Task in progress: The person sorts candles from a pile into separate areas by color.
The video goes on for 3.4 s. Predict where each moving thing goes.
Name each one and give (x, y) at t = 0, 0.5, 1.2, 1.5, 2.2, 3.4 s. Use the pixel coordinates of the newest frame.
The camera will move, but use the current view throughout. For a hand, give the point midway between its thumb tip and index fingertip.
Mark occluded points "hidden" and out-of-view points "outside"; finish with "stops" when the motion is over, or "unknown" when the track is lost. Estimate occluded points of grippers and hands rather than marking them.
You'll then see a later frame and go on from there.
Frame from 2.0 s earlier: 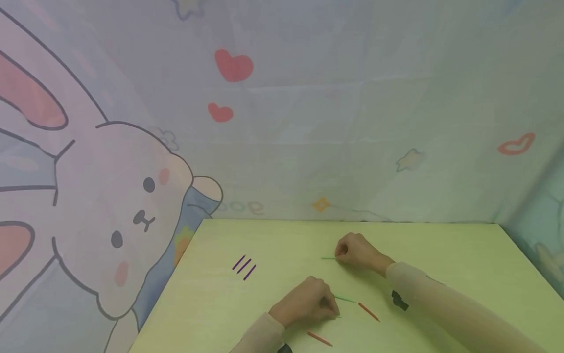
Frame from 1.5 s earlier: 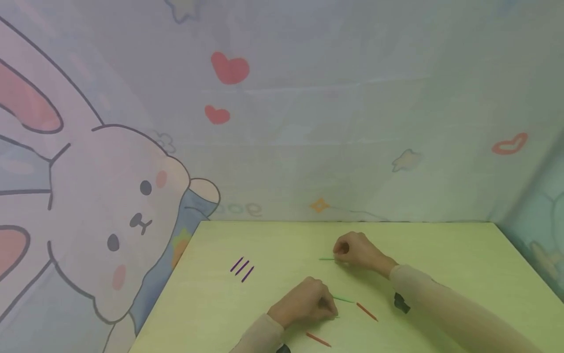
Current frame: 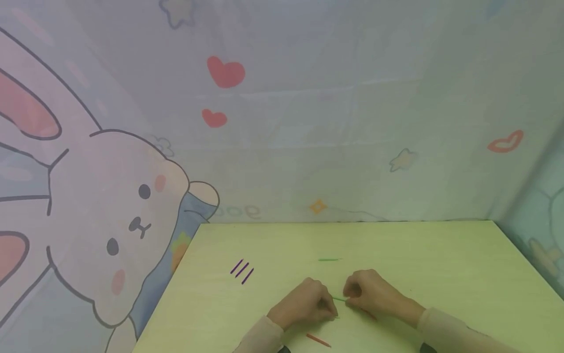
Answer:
green candle: (336, 316) (336, 317) (321, 307) (312, 299) (312, 256) (334, 256)
left hand: (330, 305) (330, 305) (316, 296) (307, 289) (308, 251) (332, 249)

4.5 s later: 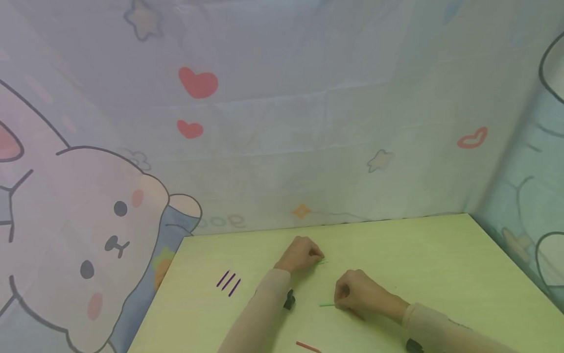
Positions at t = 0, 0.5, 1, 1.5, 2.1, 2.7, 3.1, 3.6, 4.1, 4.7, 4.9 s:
green candle: (329, 305) (329, 304) (329, 305) (330, 305) (330, 305) (334, 300) (347, 273) (325, 252) (313, 260) stops
left hand: (318, 253) (313, 243) (298, 284) (303, 313) (307, 332) (305, 331) stops
right hand: (332, 297) (333, 296) (333, 296) (334, 296) (334, 297) (337, 291) (347, 269) (325, 249) (310, 255) stops

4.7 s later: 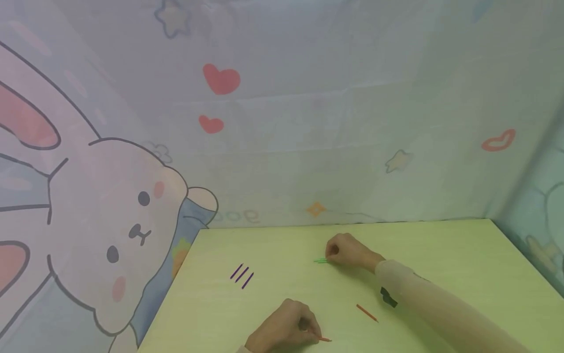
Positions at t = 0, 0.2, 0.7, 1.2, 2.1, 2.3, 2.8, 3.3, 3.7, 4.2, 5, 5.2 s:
red candle: (322, 338) (321, 338) (322, 338) (321, 339) (321, 339) (322, 339) (321, 338) (323, 326) (347, 270) (386, 263) (414, 287) (419, 289)
left hand: (315, 328) (314, 328) (314, 329) (315, 330) (316, 329) (316, 329) (316, 330) (319, 315) (341, 266) (378, 256) (405, 276) (409, 279)
right hand: (324, 254) (324, 253) (329, 246) (357, 261) (365, 306) (367, 309) (369, 312) stops

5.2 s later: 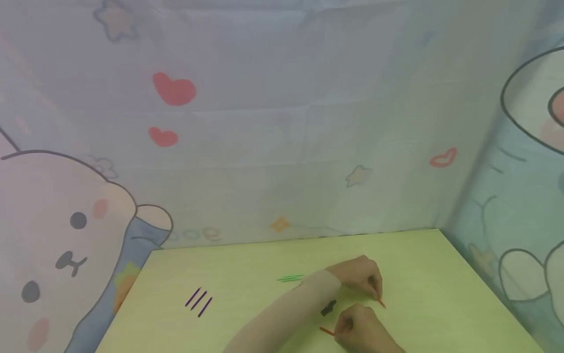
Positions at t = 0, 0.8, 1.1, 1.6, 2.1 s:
left hand: (371, 290) (372, 289) (368, 285) (343, 268) (310, 278)

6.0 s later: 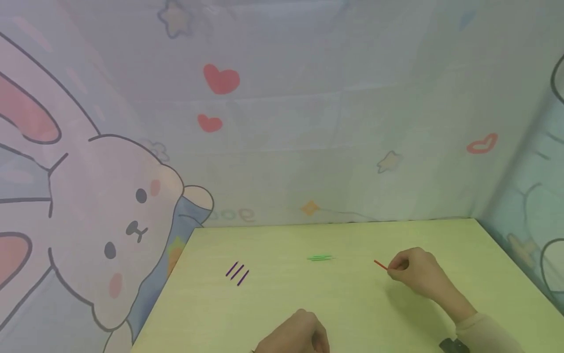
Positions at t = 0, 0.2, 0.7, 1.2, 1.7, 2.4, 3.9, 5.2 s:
red candle: (384, 267) (397, 256) (409, 270) (409, 276) stops
right hand: (381, 268) (393, 259) (406, 271) (404, 278) (404, 277) (406, 279) (364, 348) outside

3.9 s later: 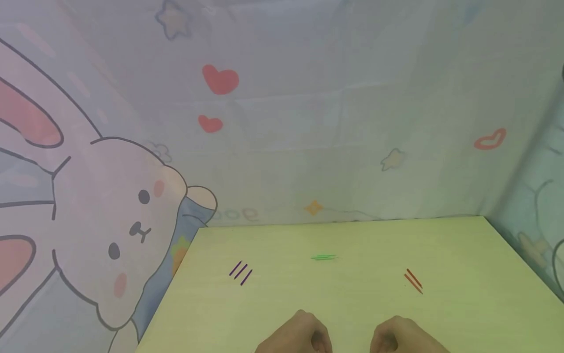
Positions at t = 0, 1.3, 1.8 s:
right hand: (368, 349) outside unknown

